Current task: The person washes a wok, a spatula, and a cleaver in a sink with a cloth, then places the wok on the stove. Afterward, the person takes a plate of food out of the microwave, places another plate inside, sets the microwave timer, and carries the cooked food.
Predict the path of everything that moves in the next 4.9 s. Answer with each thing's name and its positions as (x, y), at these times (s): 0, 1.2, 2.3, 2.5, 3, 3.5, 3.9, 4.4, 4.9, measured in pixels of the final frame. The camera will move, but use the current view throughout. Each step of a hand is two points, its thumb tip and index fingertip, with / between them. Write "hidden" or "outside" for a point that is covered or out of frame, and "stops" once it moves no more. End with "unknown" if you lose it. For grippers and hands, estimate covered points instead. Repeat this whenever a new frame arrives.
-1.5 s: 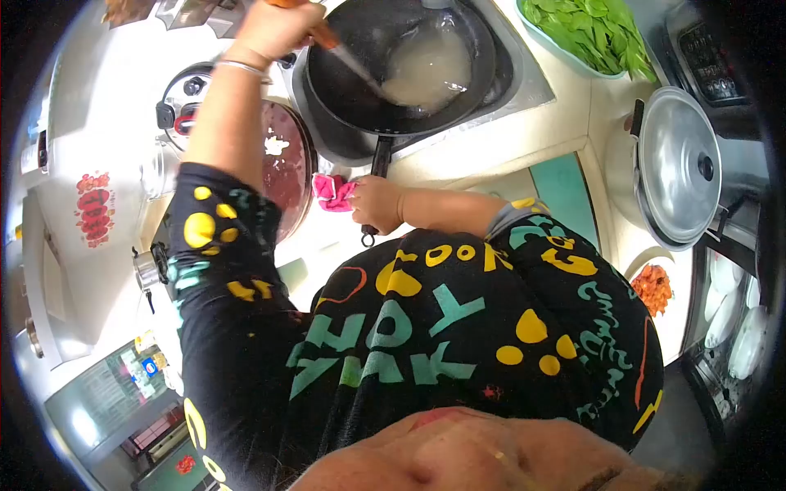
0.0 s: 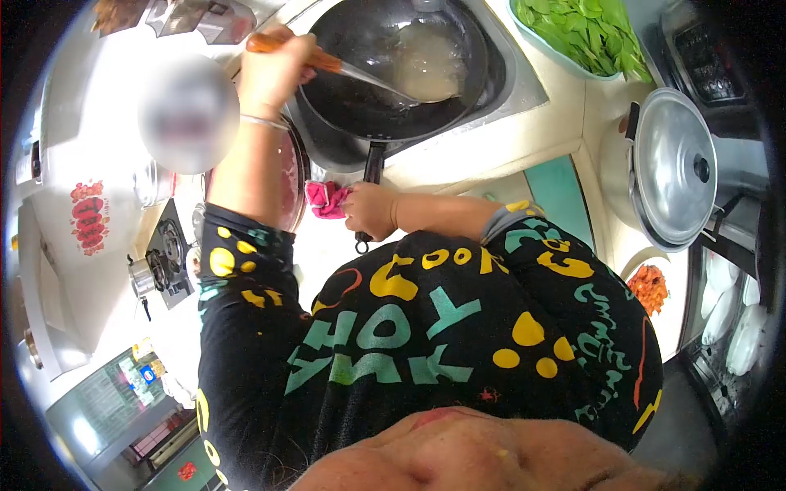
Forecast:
metal spatula with wooden handle: (362, 76) (377, 96) (334, 71) (294, 86) (332, 44) (337, 24) (332, 53) (326, 58) (356, 54)
left hand: (312, 35)/(308, 49) (356, 114)/(351, 123) (339, 94)/(327, 95) (288, 79)/(280, 76) (330, 34)/(315, 31) (330, 28)/(314, 28) (344, 7)/(335, 11) outside/(326, 14) (341, 23)/(324, 28)
right hand: (369, 233)/(363, 227) (360, 226)/(338, 225) (368, 231)/(360, 225) stops

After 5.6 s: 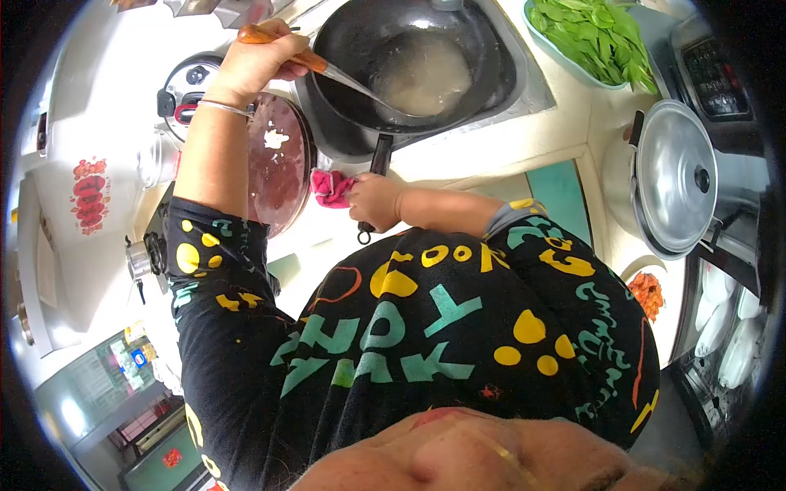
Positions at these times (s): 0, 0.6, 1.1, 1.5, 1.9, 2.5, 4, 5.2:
metal spatula with wooden handle: (344, 79) (383, 79) (343, 90) (355, 80) (377, 67) (317, 78) (378, 83) (371, 67)
left hand: (309, 38)/(303, 46) (360, 92)/(354, 98) (313, 87)/(308, 90) (326, 63)/(318, 70) (365, 79)/(357, 80) (304, 69)/(294, 71) (335, 79)/(329, 87) (353, 75)/(343, 78)

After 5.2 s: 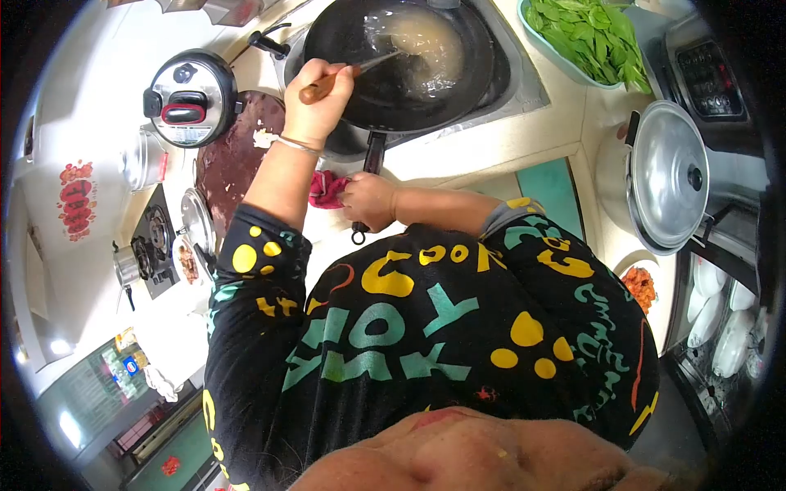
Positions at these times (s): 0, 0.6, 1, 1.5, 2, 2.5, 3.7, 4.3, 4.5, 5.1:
black wok: (398, 59) (397, 62) (400, 59) (402, 61) (401, 63) (399, 61) (345, 85) (328, 96) (322, 103) (354, 81)
metal spatula with wooden handle: (368, 64) (313, 44) (345, 30) (377, 42) (342, 68) (366, 58) (226, 188) (242, 162) stops
left hand: (350, 72)/(339, 75) (310, 20)/(295, 21) (343, 22)/(326, 18) (373, 28)/(362, 25) (308, 29)/(303, 37) (340, 31)/(336, 38) (205, 256)/(201, 253) (214, 236)/(221, 228) (211, 241)/(233, 231) (359, 217)/(360, 215)
right hand: (366, 220)/(358, 215) (365, 222)/(359, 216) (365, 222)/(358, 214) (362, 220)/(359, 213) (364, 222)/(360, 215) (364, 221)/(359, 215) (349, 232)/(350, 221) (342, 238)/(346, 224) (345, 235)/(323, 220) (360, 164)/(368, 171)

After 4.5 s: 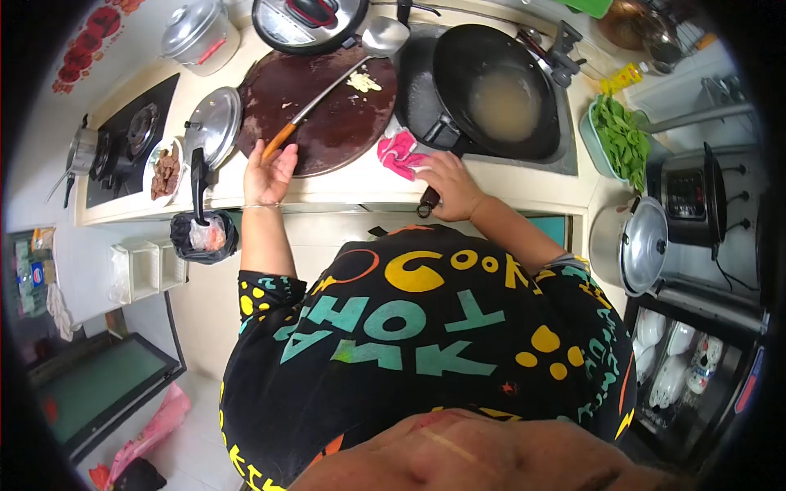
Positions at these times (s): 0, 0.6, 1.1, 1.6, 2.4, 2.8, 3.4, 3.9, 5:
black wok: (494, 91) (514, 93) (538, 94) (530, 80) (517, 79) (522, 85) (526, 88) (526, 88) (514, 83)
pink cloth: (399, 153) (399, 153) (399, 153) (399, 153) (399, 153) (399, 153) (399, 153) (399, 153) (500, 113)
left hand: (258, 141)/(282, 147) (446, 191)/(441, 191) (476, 194)/(473, 190) (447, 203)/(436, 183) (451, 208)/(442, 200) (470, 206)/(468, 198) (465, 203)/(458, 196) (472, 204)/(450, 189) (465, 201)/(456, 194)
right hand: (433, 199)/(424, 176) (456, 151)/(451, 161) (458, 135)/(459, 147) (459, 130)/(458, 150) (458, 139)/(455, 156) (474, 149)/(465, 160) (577, 61)/(580, 53) (571, 72)/(577, 68) (505, 114)/(508, 106)

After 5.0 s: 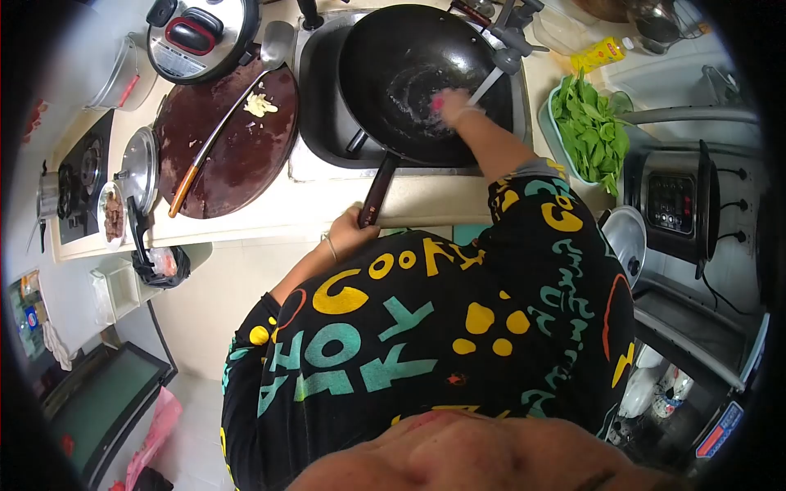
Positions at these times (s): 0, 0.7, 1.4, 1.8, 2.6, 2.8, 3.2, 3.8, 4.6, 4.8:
pink cloth: (440, 103) (418, 104) (391, 118) (398, 118) (371, 81) (398, 32) (430, 104) (441, 94) (456, 80) (456, 80)
right hand: (443, 106)/(447, 96) (424, 110)/(420, 99) (391, 122)/(397, 111) (403, 129)/(401, 112) (391, 82)/(387, 76) (404, 44)/(405, 35) (422, 111)/(435, 100) (439, 82)/(446, 73) (430, 112)/(426, 108) (430, 115)/(428, 108)

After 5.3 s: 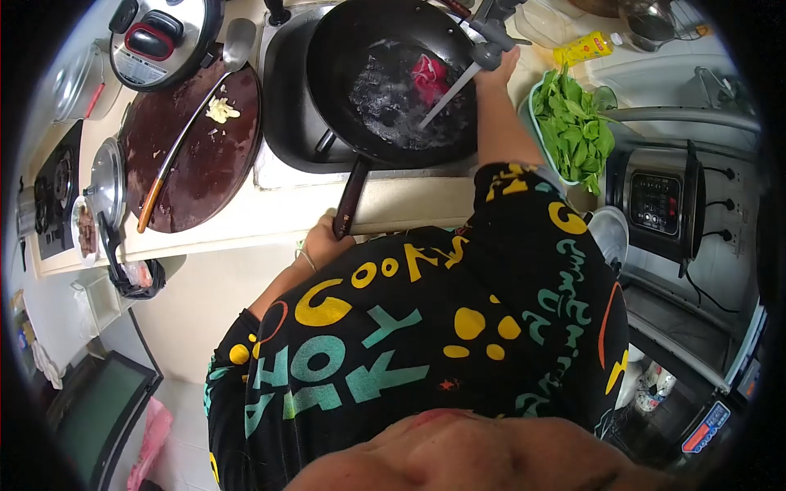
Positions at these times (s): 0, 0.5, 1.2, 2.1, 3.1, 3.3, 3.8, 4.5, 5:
pink cloth: (429, 79) (429, 77) (423, 83) (415, 71) (411, 109) stops
right hand: (480, 42)/(504, 40) (407, 103)/(403, 80) (421, 88)/(421, 70) (406, 80)/(407, 64) (392, 73)/(396, 56) (400, 70)/(408, 53) (402, 74)/(410, 57) (398, 67)/(403, 49) (374, 91)/(382, 81)

